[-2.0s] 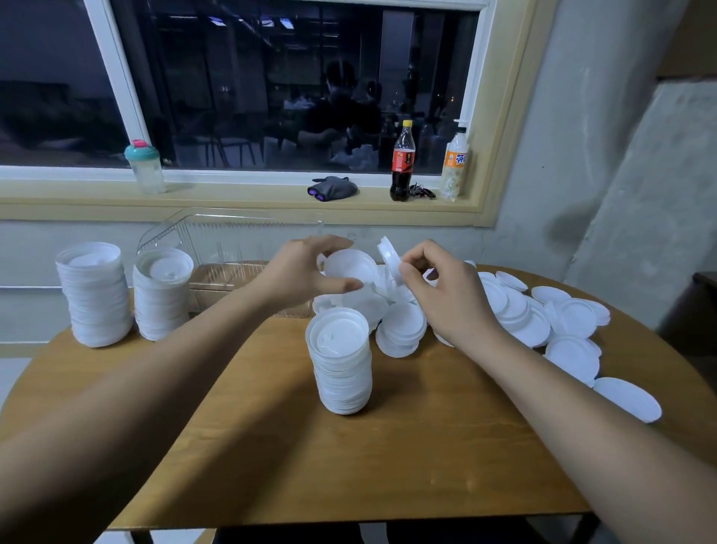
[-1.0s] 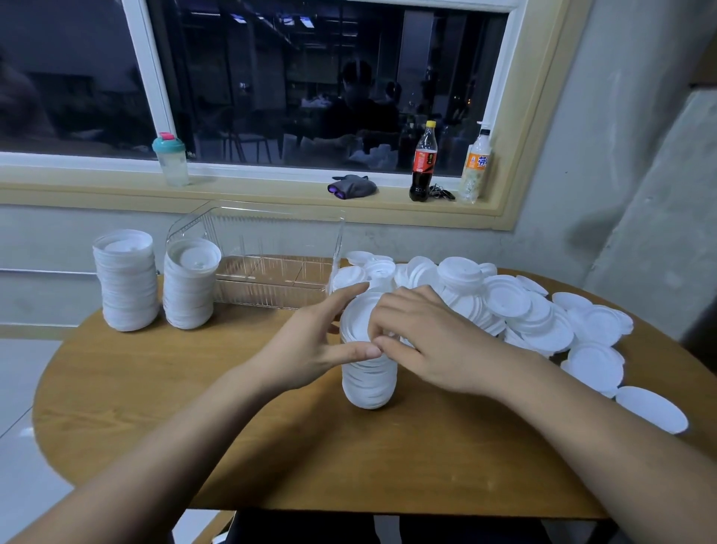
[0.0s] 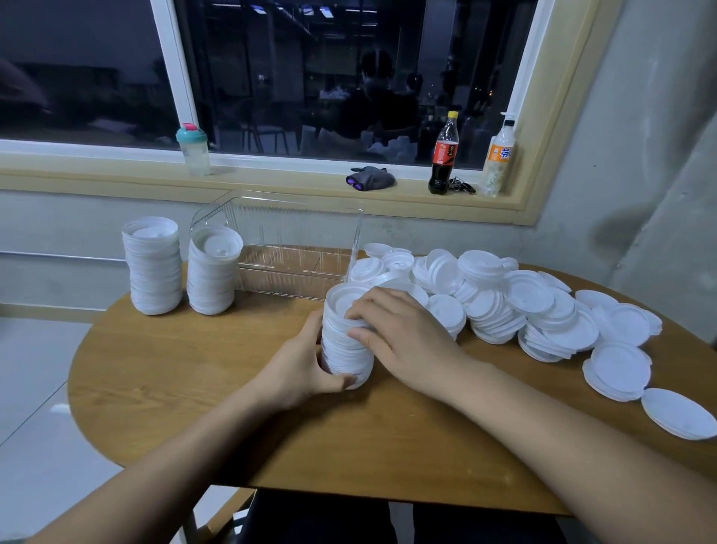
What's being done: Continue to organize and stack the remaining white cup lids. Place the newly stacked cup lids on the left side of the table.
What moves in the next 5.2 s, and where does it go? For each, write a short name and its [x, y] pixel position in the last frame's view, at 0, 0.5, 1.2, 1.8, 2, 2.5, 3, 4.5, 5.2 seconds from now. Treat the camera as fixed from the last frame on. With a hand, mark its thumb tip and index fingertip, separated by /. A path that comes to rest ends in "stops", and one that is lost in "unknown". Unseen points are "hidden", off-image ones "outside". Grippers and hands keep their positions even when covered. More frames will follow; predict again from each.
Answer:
tall stack of white lids: [346, 339] [274, 297] [257, 285] [254, 272] stops
white cup lid: hidden hidden hidden hidden hidden hidden hidden [403, 311] [415, 381]
left hand: [356, 380]/[341, 310] [279, 331]/[262, 287] [119, 267]/[92, 261] [135, 249]/[160, 255] [134, 254]/[156, 259] [147, 297]/[139, 293] [286, 340]/[281, 329] [393, 323]/[395, 321] [403, 389]/[407, 382]
right hand: [356, 326]/[354, 319] [275, 280]/[274, 272] [235, 321]/[294, 269] [248, 287]/[275, 278] [249, 287]/[276, 279] [273, 311]/[300, 290] [350, 349]/[356, 333] [440, 317]/[452, 319] [457, 340]/[457, 343]

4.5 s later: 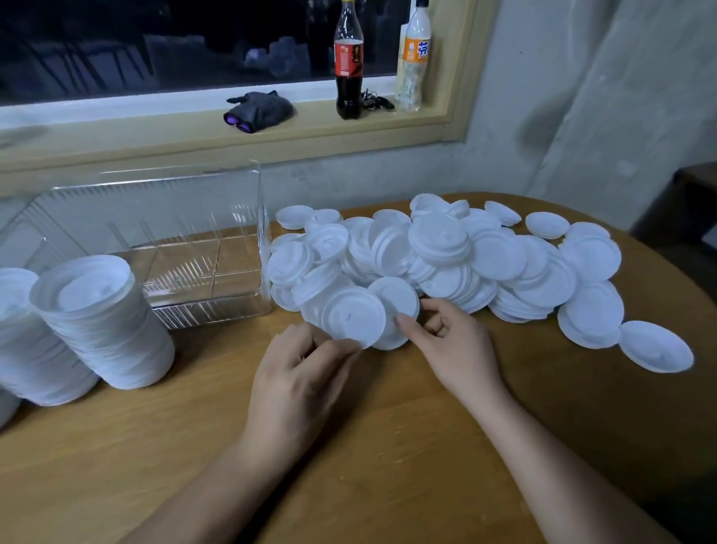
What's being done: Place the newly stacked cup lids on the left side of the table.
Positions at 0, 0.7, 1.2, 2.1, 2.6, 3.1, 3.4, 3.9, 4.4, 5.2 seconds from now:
white cup lid: [354, 317] [394, 415] [393, 415] [393, 415] hidden hidden hidden hidden hidden hidden
white cup lid: hidden hidden [262, 352] [260, 340] [394, 417] [396, 420] hidden hidden hidden hidden
white cup lid: hidden hidden [385, 320] [411, 314] [442, 343] [422, 389] [394, 409] [399, 415] stops
white cup lid: hidden hidden hidden [463, 403] [463, 403] [463, 403] [463, 403] [463, 403] [463, 403] [475, 373]
left hand: [347, 350]/[349, 344] [385, 446]/[387, 434] [297, 356]/[287, 318] [288, 371]/[261, 312] [422, 467]/[405, 367] [427, 468]/[398, 343] [420, 473]/[387, 340] [411, 465]/[392, 356] [398, 464]/[382, 354] [346, 382]/[311, 319]
right hand: [403, 314]/[415, 305] [431, 340]/[433, 347] [400, 340]/[414, 308] [422, 353]/[432, 347] [463, 371]/[469, 371] [445, 418]/[433, 413] [429, 439]/[422, 448] [402, 432]/[396, 368] [432, 415]/[423, 362] [488, 399]/[476, 388]

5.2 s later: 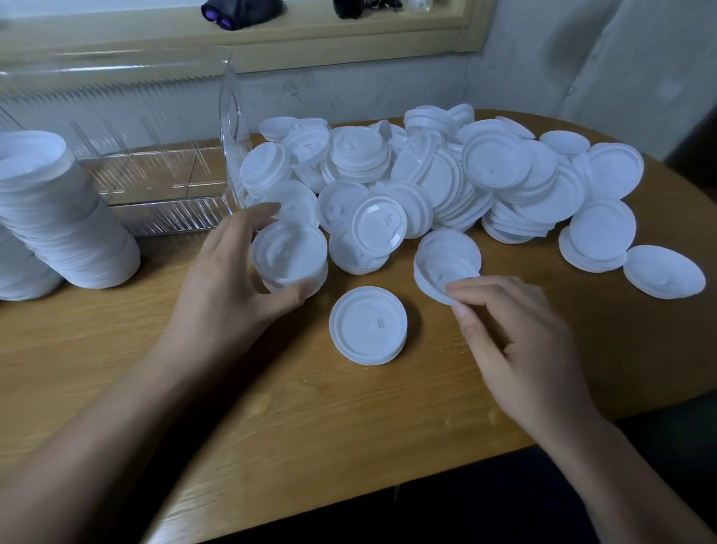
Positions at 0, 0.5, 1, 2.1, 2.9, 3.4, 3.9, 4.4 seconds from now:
white cup lid: [289, 252] [367, 305] hidden hidden hidden hidden hidden hidden
white cup lid: [446, 269] [431, 264] [383, 303] [367, 316] hidden hidden hidden hidden
white cup lid: hidden [286, 269] [286, 269] [295, 272] [302, 265] [337, 284] [359, 322] [360, 320]
white cup lid: [450, 242] [450, 242] [450, 242] [449, 258] [364, 313] [365, 328] hidden hidden
left hand: [313, 287]/[277, 219] [377, 358]/[357, 248] [382, 375]/[356, 243] [317, 305]/[296, 236] [323, 295]/[292, 226] [346, 326]/[326, 238] [364, 370]/[358, 257] [319, 282]/[325, 255]
right hand: [464, 308]/[452, 298] [456, 300]/[443, 291] [408, 338]/[398, 337] [449, 295]/[445, 282] [393, 347]/[386, 350] [426, 327]/[401, 321] [410, 255]/[395, 241] [417, 246]/[409, 248]

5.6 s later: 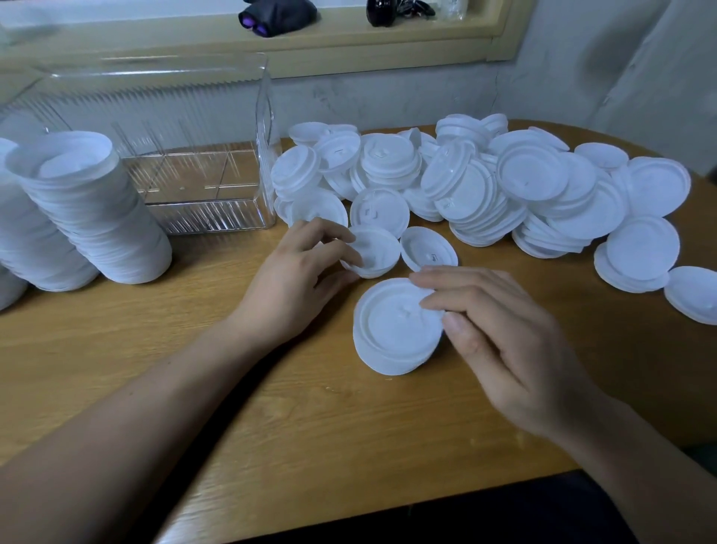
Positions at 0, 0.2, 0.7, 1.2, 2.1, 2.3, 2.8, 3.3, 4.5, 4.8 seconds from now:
white cup lid: [369, 251] [356, 242] [396, 262] [403, 310] hidden hidden hidden hidden hidden hidden
white cup lid: [428, 250] [428, 250] [428, 250] [436, 259] [396, 308] [393, 309] [386, 304] [386, 304] [386, 304] hidden
white cup lid: [316, 211] [316, 211] [316, 211] [316, 211] [316, 211] [316, 217] [304, 208] [318, 225] [390, 231] [403, 273]
white cup lid: [379, 212] [379, 212] [379, 212] [379, 212] [379, 212] [379, 212] [379, 212] [381, 215] [465, 192] [463, 210]
left hand: [349, 275]/[351, 261] [338, 266]/[337, 254] [366, 299]/[368, 286] [390, 359]/[377, 337] [308, 265]/[323, 245] [304, 272]/[323, 251] [296, 260]/[310, 245] [310, 264]/[301, 242] [359, 280]/[352, 271] [371, 313]/[382, 305]
right hand: [453, 312]/[429, 308] [476, 308]/[441, 303] [453, 292]/[428, 267] [450, 290]/[442, 291] [421, 347]/[418, 357] [412, 349]/[413, 353] [437, 246]/[418, 245] [401, 259]/[395, 253] [508, 225]/[497, 231] [505, 250]/[492, 253]

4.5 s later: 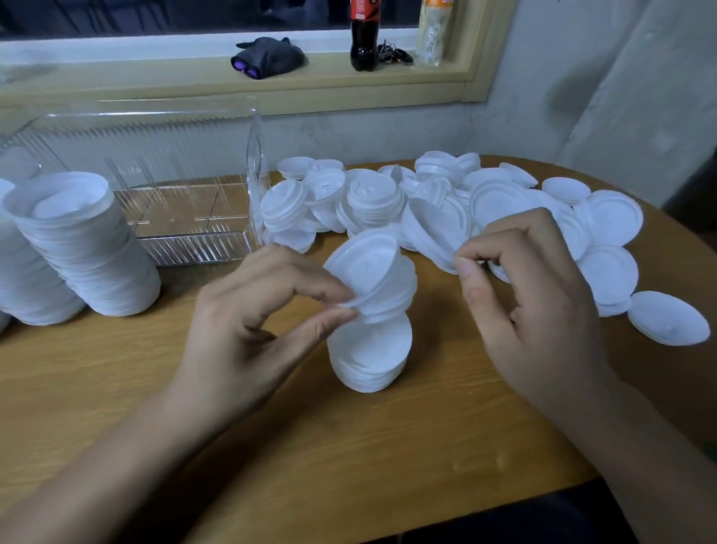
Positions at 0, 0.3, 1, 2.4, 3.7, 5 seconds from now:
white cup lid: [367, 273] [381, 310] [376, 299] hidden hidden hidden
white cup lid: [434, 236] [430, 254] [436, 269] [367, 320] [392, 330] hidden
white cup lid: [668, 317] [668, 317] [668, 317] [668, 317] [663, 300] [634, 308]
left hand: [342, 312]/[336, 304] [355, 344]/[365, 335] [357, 334]/[359, 333] [386, 378]/[375, 279] [404, 389]/[394, 288] [402, 390]/[395, 286]
right hand: [478, 260]/[468, 265] [475, 284]/[464, 286] [467, 293]/[460, 297] [430, 362]/[394, 340] [666, 319]/[669, 293] [624, 316]/[624, 312]

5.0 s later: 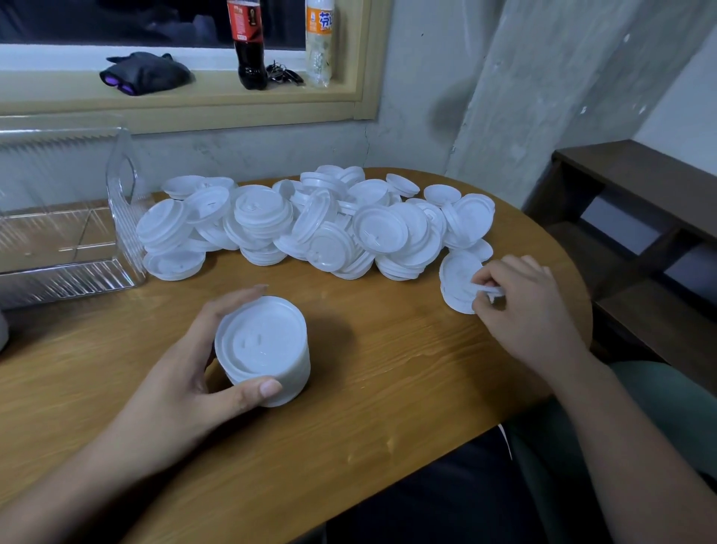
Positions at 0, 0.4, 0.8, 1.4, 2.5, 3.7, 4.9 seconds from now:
small bunch of white lids: [462, 275] [458, 264] [457, 265] [472, 266] [357, 291] [275, 338] [271, 343]
left hand: [275, 394]/[265, 296] [274, 396]/[264, 296] [273, 396]/[263, 297] [273, 397]/[263, 296] [279, 392]/[259, 291] [266, 401]/[251, 286] [307, 248]/[323, 187]
right hand: [482, 297]/[481, 294] [466, 279]/[464, 274] [437, 277]/[472, 258] [455, 280]/[489, 253] [327, 333]/[344, 247] [307, 297]/[291, 258] [386, 244]/[382, 244]

